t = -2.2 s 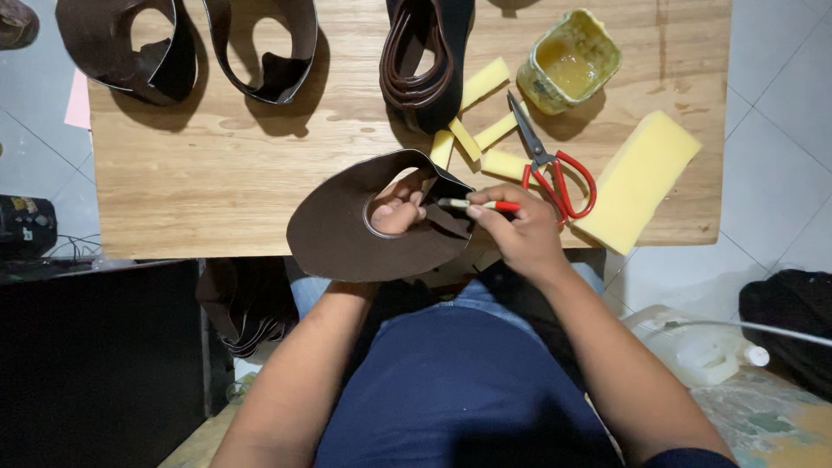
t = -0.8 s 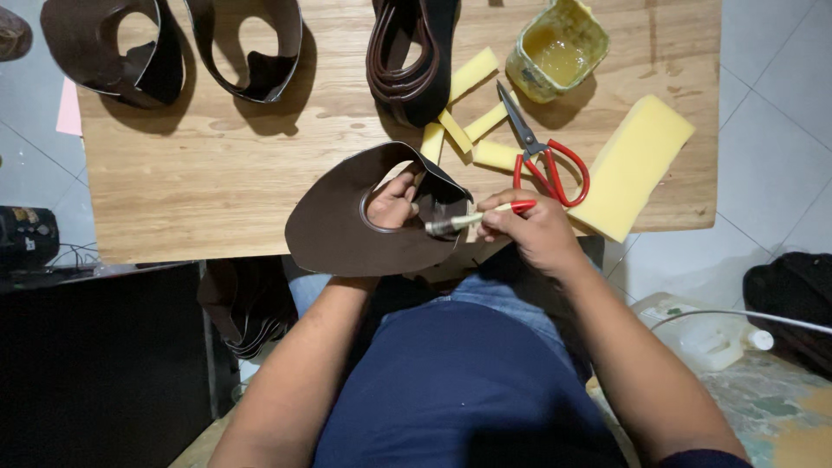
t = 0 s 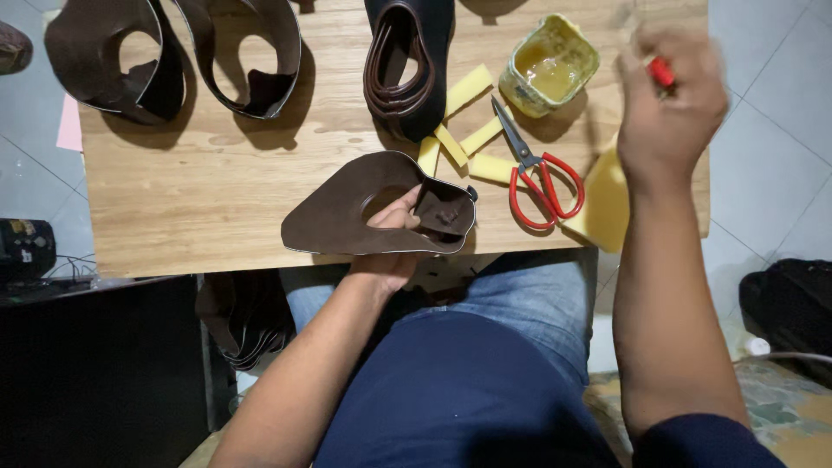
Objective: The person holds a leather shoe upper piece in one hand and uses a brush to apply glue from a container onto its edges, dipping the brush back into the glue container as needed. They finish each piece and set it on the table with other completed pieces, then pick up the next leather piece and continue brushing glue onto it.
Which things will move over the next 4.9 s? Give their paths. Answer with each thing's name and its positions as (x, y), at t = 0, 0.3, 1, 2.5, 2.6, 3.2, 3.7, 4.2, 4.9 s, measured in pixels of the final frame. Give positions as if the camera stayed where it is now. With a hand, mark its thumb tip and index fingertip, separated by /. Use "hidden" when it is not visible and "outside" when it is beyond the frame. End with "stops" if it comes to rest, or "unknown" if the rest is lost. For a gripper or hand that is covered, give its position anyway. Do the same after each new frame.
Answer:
red-tipped glue brush: (653, 60) (478, 194) (458, 204) (495, 204) (481, 205) (496, 202) (557, 158) (618, 32) (459, 203)
right hand: (631, 58)/(645, 61) (482, 201)/(480, 189) (463, 214)/(464, 201) (491, 203)/(490, 199) (474, 209)/(474, 201) (490, 201)/(486, 196) (532, 165)/(532, 159) (597, 41)/(607, 32) (459, 213)/(456, 202)

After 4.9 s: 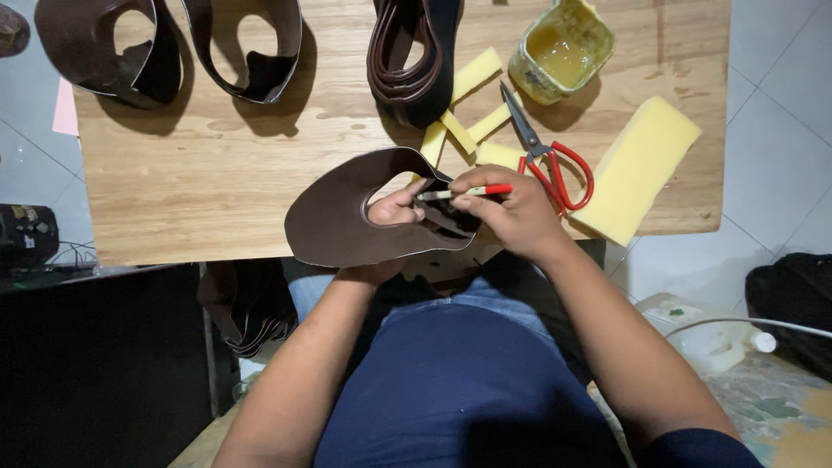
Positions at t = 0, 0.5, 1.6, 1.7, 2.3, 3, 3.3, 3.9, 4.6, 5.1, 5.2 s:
red-tipped glue brush: (464, 192) (471, 200) (482, 213) (483, 207) (476, 216) (481, 215) (466, 235) (597, 141) (547, 137) (454, 207) (456, 205)
brown leather shoe upper: (364, 211) (366, 213) (363, 212) (364, 211) (363, 229) (372, 239) (372, 232) (358, 188) (355, 164) (364, 163) (364, 162)
left hand: (422, 214)/(440, 178) (420, 207)/(423, 210) (413, 200)/(428, 204) (413, 201)/(428, 201) (411, 209)/(427, 194) (407, 197)/(411, 180) (413, 192)/(415, 171) (397, 198)/(395, 217) (393, 184)/(392, 200) (403, 189)/(393, 206) (400, 187)/(395, 198)
right hand: (464, 203)/(461, 192) (471, 209)/(464, 200) (479, 218)/(473, 213) (480, 219)/(479, 205) (471, 224)/(471, 213) (478, 224)/(477, 212) (456, 249)/(454, 232) (571, 145)/(576, 136) (544, 139)/(543, 131) (455, 221)/(451, 208) (456, 219)/(454, 205)

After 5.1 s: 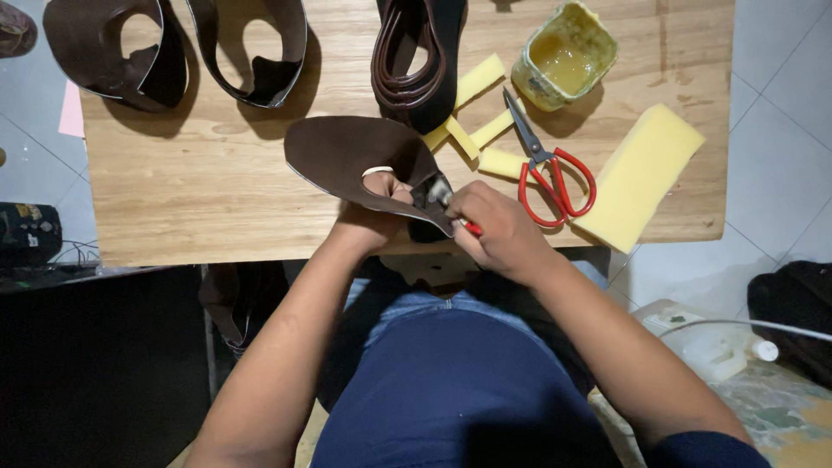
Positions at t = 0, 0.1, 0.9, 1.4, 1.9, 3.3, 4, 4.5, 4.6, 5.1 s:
red-tipped glue brush: (456, 212) (458, 210) (470, 213) (469, 230) (481, 241) (483, 239) (492, 255) (471, 225) (469, 217) (497, 217)
brown leather shoe upper: (367, 166) (367, 166) (372, 171) (372, 192) (395, 210) (404, 254) (399, 253) (374, 214) (377, 207) (388, 181)
left hand: (406, 193)/(395, 210) (402, 191)/(397, 202) (413, 193)/(403, 206) (416, 201)/(410, 214) (431, 220)/(431, 198) (428, 229)/(426, 188) (424, 226)/(420, 227) (420, 219)/(420, 232) (419, 215)/(417, 226) (425, 204)/(421, 205)
right hand: (457, 226)/(453, 213) (458, 224)/(456, 210) (468, 230)/(466, 215) (470, 244)/(464, 232) (483, 249)/(481, 240) (489, 248)/(479, 237) (497, 266)/(489, 258) (461, 229)/(463, 216) (460, 223)/(462, 210) (490, 220)/(490, 206)

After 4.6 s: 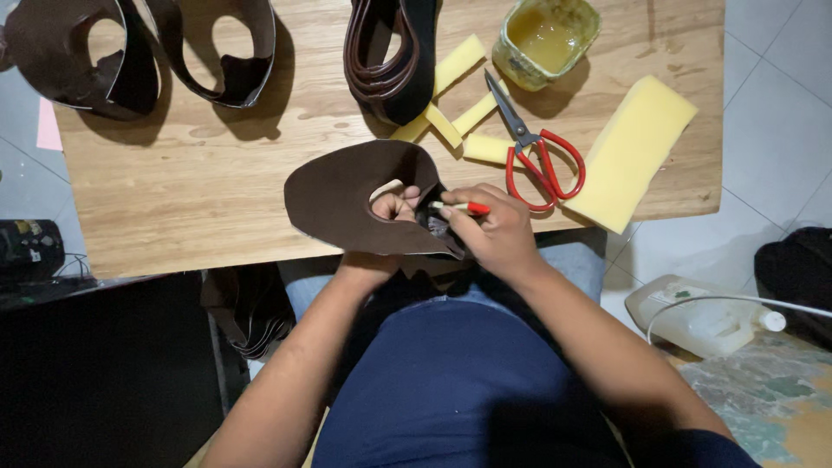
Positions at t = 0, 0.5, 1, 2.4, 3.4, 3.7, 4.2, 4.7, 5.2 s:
red-tipped glue brush: (458, 207) (485, 206) (538, 216) (454, 222) (543, 196) (518, 193) (513, 194) (523, 196) (504, 204)
brown leather shoe upper: (367, 202) (375, 175) (365, 185) (356, 176) (338, 145) outside outside outside outside
brown leather shoe upper: hidden hidden hidden hidden hidden hidden hidden outside (382, 8)
left hand: (409, 207)/(409, 218) (414, 196)/(411, 197) (413, 207)/(409, 222) (314, 218)/(352, 203) (327, 198)/(353, 178) outside/(449, 1) outside (391, 54)/(343, 29) (365, 100)/(345, 80)
right hand: (449, 214)/(449, 200) (478, 208)/(476, 194) (525, 216)/(527, 206) (455, 231)/(454, 222) (572, 189)/(560, 182) (538, 192)/(532, 181) (527, 194)/(524, 185) (552, 188)/(533, 181) (535, 189)/(512, 189)

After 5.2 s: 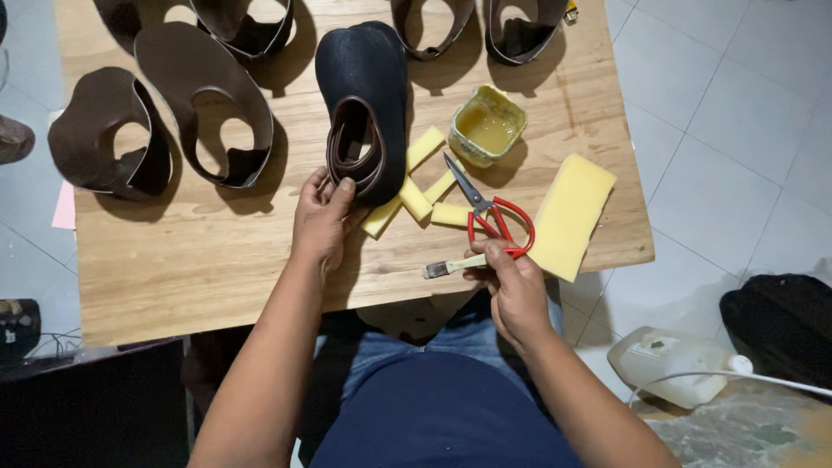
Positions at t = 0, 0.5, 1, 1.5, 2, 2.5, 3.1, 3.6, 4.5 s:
red-tipped glue brush: (471, 261) (428, 236) (412, 191) (448, 242) (468, 243) (453, 276) (466, 224) (553, 113) (555, 136)
brown leather shoe upper: (360, 110) (344, 130) (255, 229) (324, 284) (381, 344) (334, 287) (337, 277) (334, 271) (336, 269)
left hand: (347, 179)/(331, 164) (356, 211)/(323, 168) (326, 233)/(323, 216) (358, 272)/(367, 267) (373, 268)/(365, 290) (411, 264)/(405, 259) (393, 259)/(405, 240) (387, 254)/(395, 232) (386, 264)/(392, 233)
right hand: (495, 247)/(477, 247) (425, 192)/(404, 193) (382, 171)/(376, 174) (413, 254)/(428, 246) (435, 249)/(437, 250) (424, 259)/(421, 268) (448, 228)/(451, 240) (545, 94)/(542, 82) (558, 133)/(555, 122)

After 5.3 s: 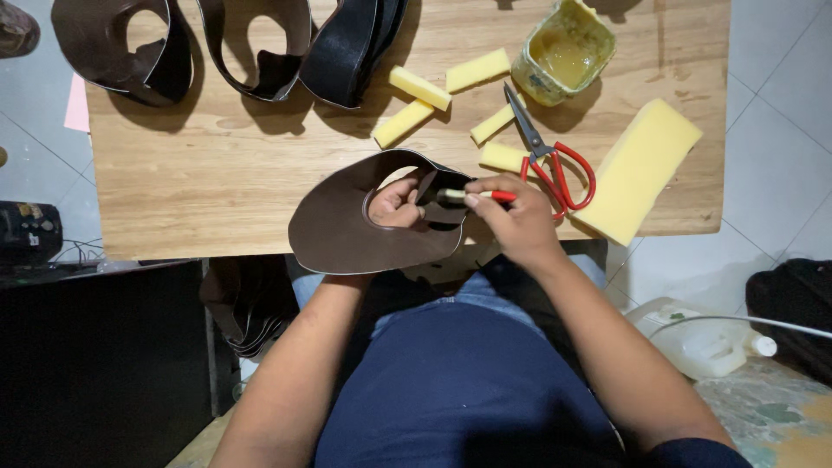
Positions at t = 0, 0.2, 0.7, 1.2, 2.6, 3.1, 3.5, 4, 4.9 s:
red-tipped glue brush: (476, 195) (479, 210) (480, 195) (486, 198) (448, 183) (458, 191) (449, 186) (462, 200) (465, 203)
brown leather shoe upper: (368, 214) (373, 223) (371, 218) (371, 215) (370, 201) (368, 200) (369, 201) (368, 204) (359, 189)
left hand: (423, 207)/(437, 191) (424, 214)/(437, 190) (420, 214)/(438, 181) (420, 209)/(441, 177) (418, 204)/(436, 187) (417, 204)/(442, 168) (419, 203)/(439, 186) (422, 209)/(429, 167) (403, 185)/(415, 190)
right hand: (476, 202)/(476, 192) (477, 210)/(479, 206) (483, 207)/(480, 195) (496, 191)/(488, 187) (453, 200)/(451, 177) (465, 207)/(466, 190) (457, 200)/(457, 184) (454, 216)/(453, 194) (458, 218)/(457, 202)

